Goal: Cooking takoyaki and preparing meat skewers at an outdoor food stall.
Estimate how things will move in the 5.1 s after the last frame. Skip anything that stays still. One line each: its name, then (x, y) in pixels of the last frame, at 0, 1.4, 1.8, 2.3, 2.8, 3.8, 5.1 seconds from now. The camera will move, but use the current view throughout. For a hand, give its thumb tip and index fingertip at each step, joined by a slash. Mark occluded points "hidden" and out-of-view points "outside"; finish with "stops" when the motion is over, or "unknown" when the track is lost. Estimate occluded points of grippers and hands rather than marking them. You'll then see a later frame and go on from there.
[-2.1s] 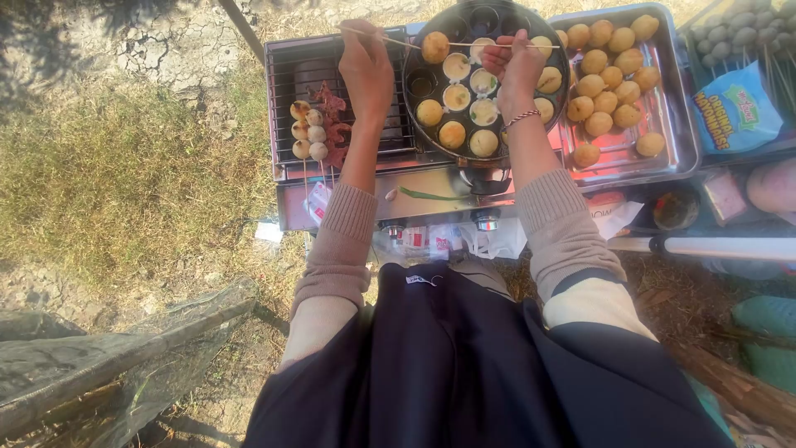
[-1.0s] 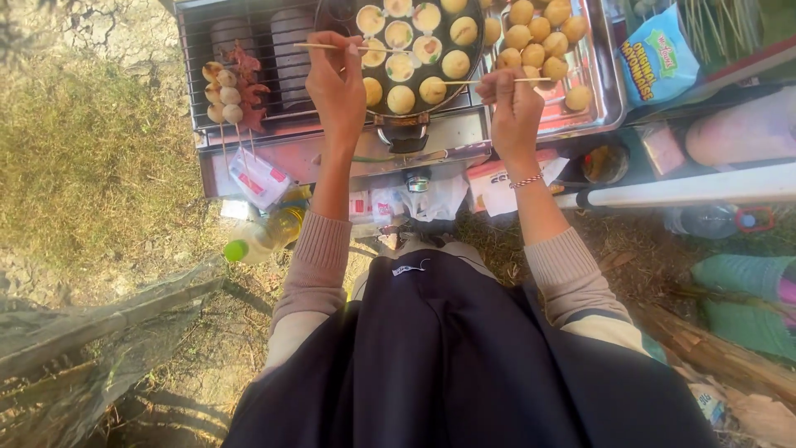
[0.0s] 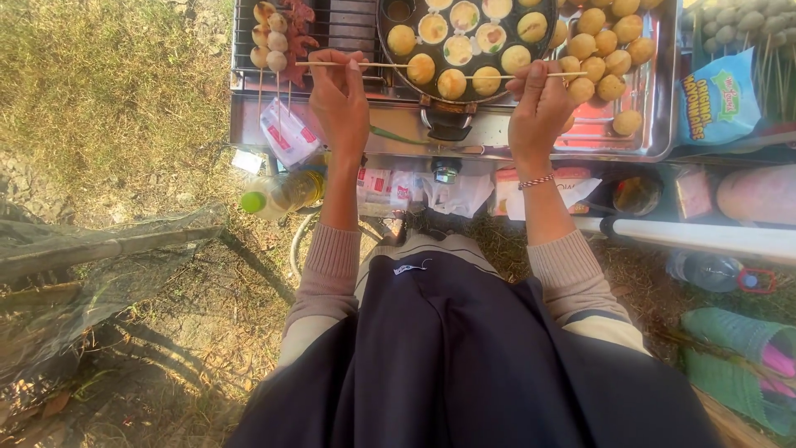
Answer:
bamboo skewer: (353, 65) (428, 52) (370, 46) (344, 25) (348, 15) outside outside
bamboo skewer: (525, 76) (583, 80) (561, 95) (448, 47) (468, 55) (579, 27) (580, 25)
golden takoyaki ball: outside outside outside outside outside (527, 16) hidden
golden takoyaki ball: (532, 26) (532, 26) (532, 26) (532, 26) (532, 26) (532, 26) (505, 32)
left hand: (351, 61)/(344, 58) (425, 48)/(418, 44) (366, 41)/(359, 40) (334, 18)/(328, 13) (334, 7)/(328, 4) outside outside
right hand: (535, 62)/(516, 77) (597, 74)/(583, 80) (593, 93)/(569, 90) (463, 39)/(442, 38) (487, 46)/(464, 48) (596, 11)/(573, 21) (604, 8)/(583, 26)

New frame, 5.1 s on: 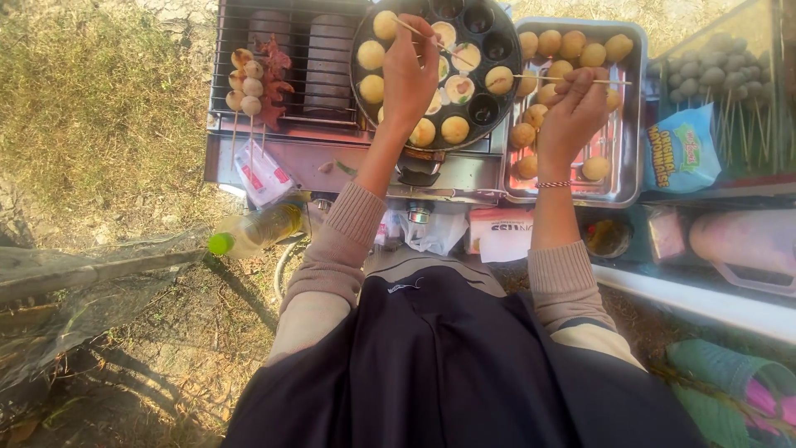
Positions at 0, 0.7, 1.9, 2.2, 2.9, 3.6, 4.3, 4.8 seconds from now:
bamboo skewer: (434, 41) (435, 31) (302, 36) (307, 42) (311, 49) (325, 52) (329, 57) (333, 58)
bamboo skewer: (570, 80) (544, 75) (451, 13) (437, 17) (459, 37) (451, 69) (486, 69) (473, 57)
golden takoyaki ball: (499, 80) (486, 65) hidden hidden hidden hidden hidden hidden
left hand: (432, 37)/(426, 31) (435, 25)/(428, 19) (301, 29)/(290, 26) (307, 35)/(296, 33) (310, 42)/(302, 40) (326, 47)/(317, 44) (332, 52)/(323, 50) (337, 53)/(327, 50)
right hand: (592, 68)/(572, 80) (553, 63)/(533, 74) outside/(446, 14) (445, 1)/(437, 17) (480, 17)/(469, 35) (453, 54)/(445, 72) (481, 57)/(473, 76) (468, 43)/(462, 62)

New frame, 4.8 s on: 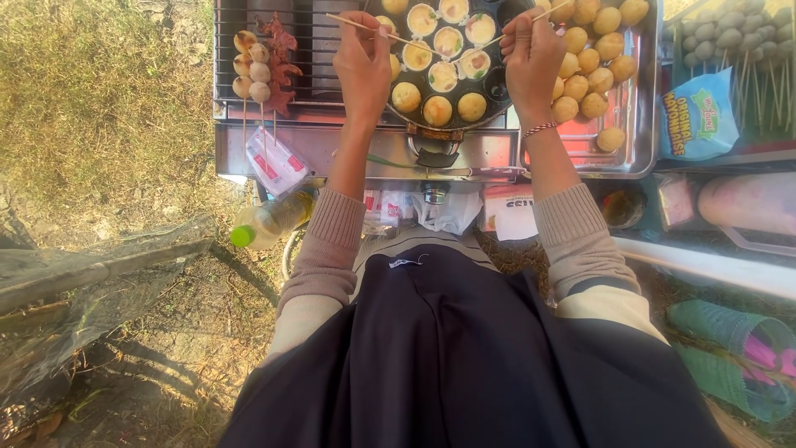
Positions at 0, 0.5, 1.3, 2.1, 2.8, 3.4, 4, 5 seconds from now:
bamboo skewer: (379, 32) (387, 34) (378, 31) (354, 35) (327, 64) (313, 86) (335, 117) (354, 122)
bamboo skewer: (525, 25) (520, 28) (499, 35) (504, 15) (463, 60) (458, 88) (487, 130) (520, 138)
golden takoyaki ball: (405, 96) (405, 96) (405, 96) (405, 96) (405, 96) (405, 96) (401, 120) (405, 113)
left hand: (383, 27)/(373, 24) (385, 29)/(376, 24) (380, 23)/(370, 22) (351, 32)/(342, 27) (324, 62)/(315, 59) (307, 84)/(298, 80) (332, 111)/(322, 109) (351, 116)/(343, 111)
right hand: (521, 10)/(511, 31) (539, 1)/(527, 25) (512, 13)/(503, 33) (497, 7)/(491, 23) (474, 46)/(460, 61) (474, 76)/(457, 89) (502, 121)/(488, 131) (534, 133)/(514, 140)

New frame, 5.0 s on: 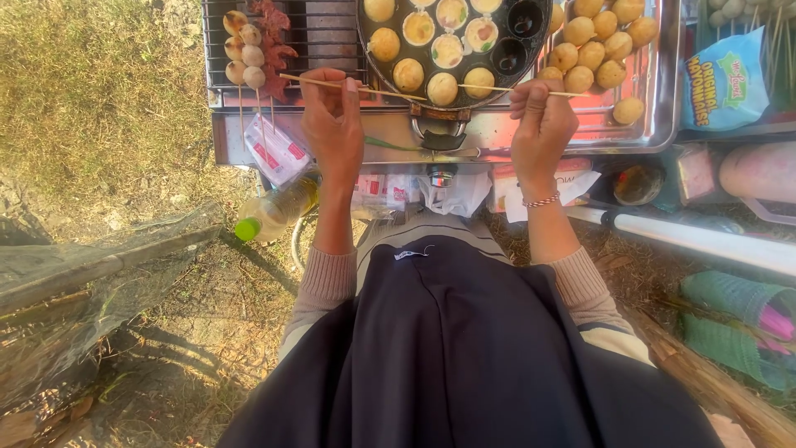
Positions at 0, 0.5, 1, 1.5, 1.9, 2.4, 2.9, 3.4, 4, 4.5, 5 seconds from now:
bamboo skewer: (353, 87) (315, 93) (297, 102) (302, 88) (305, 90) (303, 93) (301, 97) (282, 93) (290, 98) (292, 97) (296, 96)
bamboo skewer: (525, 90) (514, 89) (478, 73) (450, 49) (448, 53) (428, 48) (461, 31) (434, 37) (452, 9) hidden hidden
golden takoyaki ball: (408, 75) (408, 75) (387, 79) (375, 104) stops
left hand: (350, 81)/(341, 77) (307, 89)/(299, 86) (292, 99)/(285, 94) (300, 89)/(293, 84) (302, 92)/(294, 85) (302, 93)/(294, 87) (297, 96)/(292, 92) (278, 93)/(272, 91) (282, 100)/(272, 97) (286, 100)/(277, 97) (289, 98)/(281, 97)
right hand: (538, 81)/(519, 94) (528, 80)/(507, 88) (498, 64)/(477, 75) (466, 37)/(447, 49) (433, 43)/(430, 52) (426, 39)/(424, 50) (475, 11)/(456, 28) (446, 22)/(440, 37) outside/(452, 8) outside outside

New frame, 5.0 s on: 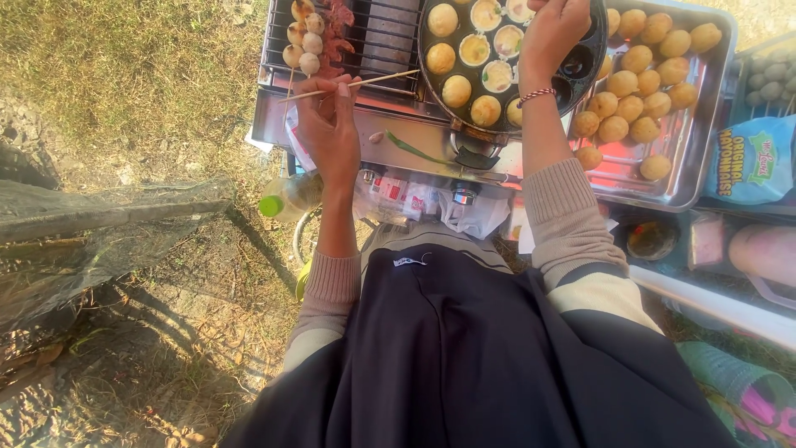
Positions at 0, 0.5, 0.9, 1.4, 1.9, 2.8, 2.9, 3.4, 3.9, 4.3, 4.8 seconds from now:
bamboo skewer: (350, 85) (354, 86) (355, 83) (395, 86) (409, 106) (398, 119) (403, 116) (417, 117) (407, 123) stops
bamboo skewer: hidden hidden (621, 1) (617, 132) (600, 118) (581, 130) (585, 134) (583, 147) (578, 148) (573, 146) (563, 149)
left hand: (342, 86)/(335, 83) (349, 87)/(341, 83) (342, 85)/(334, 77) (392, 91)/(385, 100) (412, 112)/(404, 115) (399, 123)/(391, 124) (401, 122)/(392, 124) (414, 122)/(403, 119) (407, 126)/(393, 129) (403, 125)/(391, 127) (402, 130)/(388, 121)
right hand: outside outside outside (634, 137)/(610, 133) (595, 136)/(579, 119) (579, 143)/(564, 125) (580, 145)/(565, 127) (575, 161)/(561, 143) (572, 158)/(562, 138) (564, 157)/(559, 136) (543, 158)/(541, 155)

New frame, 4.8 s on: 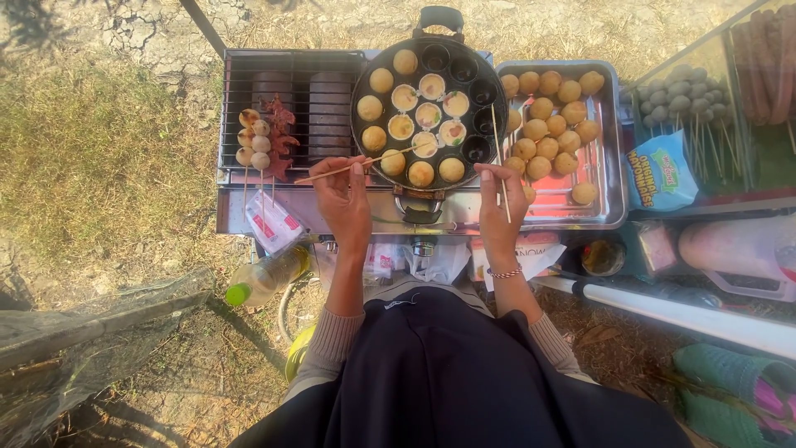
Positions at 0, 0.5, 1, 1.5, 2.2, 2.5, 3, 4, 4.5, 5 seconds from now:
bamboo skewer: (362, 162) (345, 153) (317, 158) (311, 154) (315, 125) (322, 123) (307, 121) (327, 95) (422, 83) (430, 79)
bamboo skewer: (500, 163) (501, 159) (433, 130) (421, 127) (415, 109) (402, 114) (432, 114) (442, 107) (648, 142) (660, 145)
golden takoyaki ball: (374, 138) (374, 138) (375, 131) (365, 127) (361, 118) (363, 119) (367, 104) (382, 86) (593, 156) (597, 147)
left hand: (357, 167)/(343, 161) (341, 156)/(336, 152) (310, 162)/(307, 160) (308, 155)/(303, 153) (311, 125)/(306, 123) (315, 122)/(310, 119) (301, 123)/(296, 120) (320, 96)/(316, 91) (420, 83)/(418, 79) (426, 77)/(428, 73)
right hand: (485, 174)/(483, 171) (504, 164)/(497, 147) (445, 120)/(433, 128) (431, 116)/(421, 126) (419, 95)/(416, 108) (398, 106)/(402, 113) (447, 103)/(427, 108) (453, 103)/(437, 99) (639, 130)/(634, 143) (653, 138)/(643, 149)

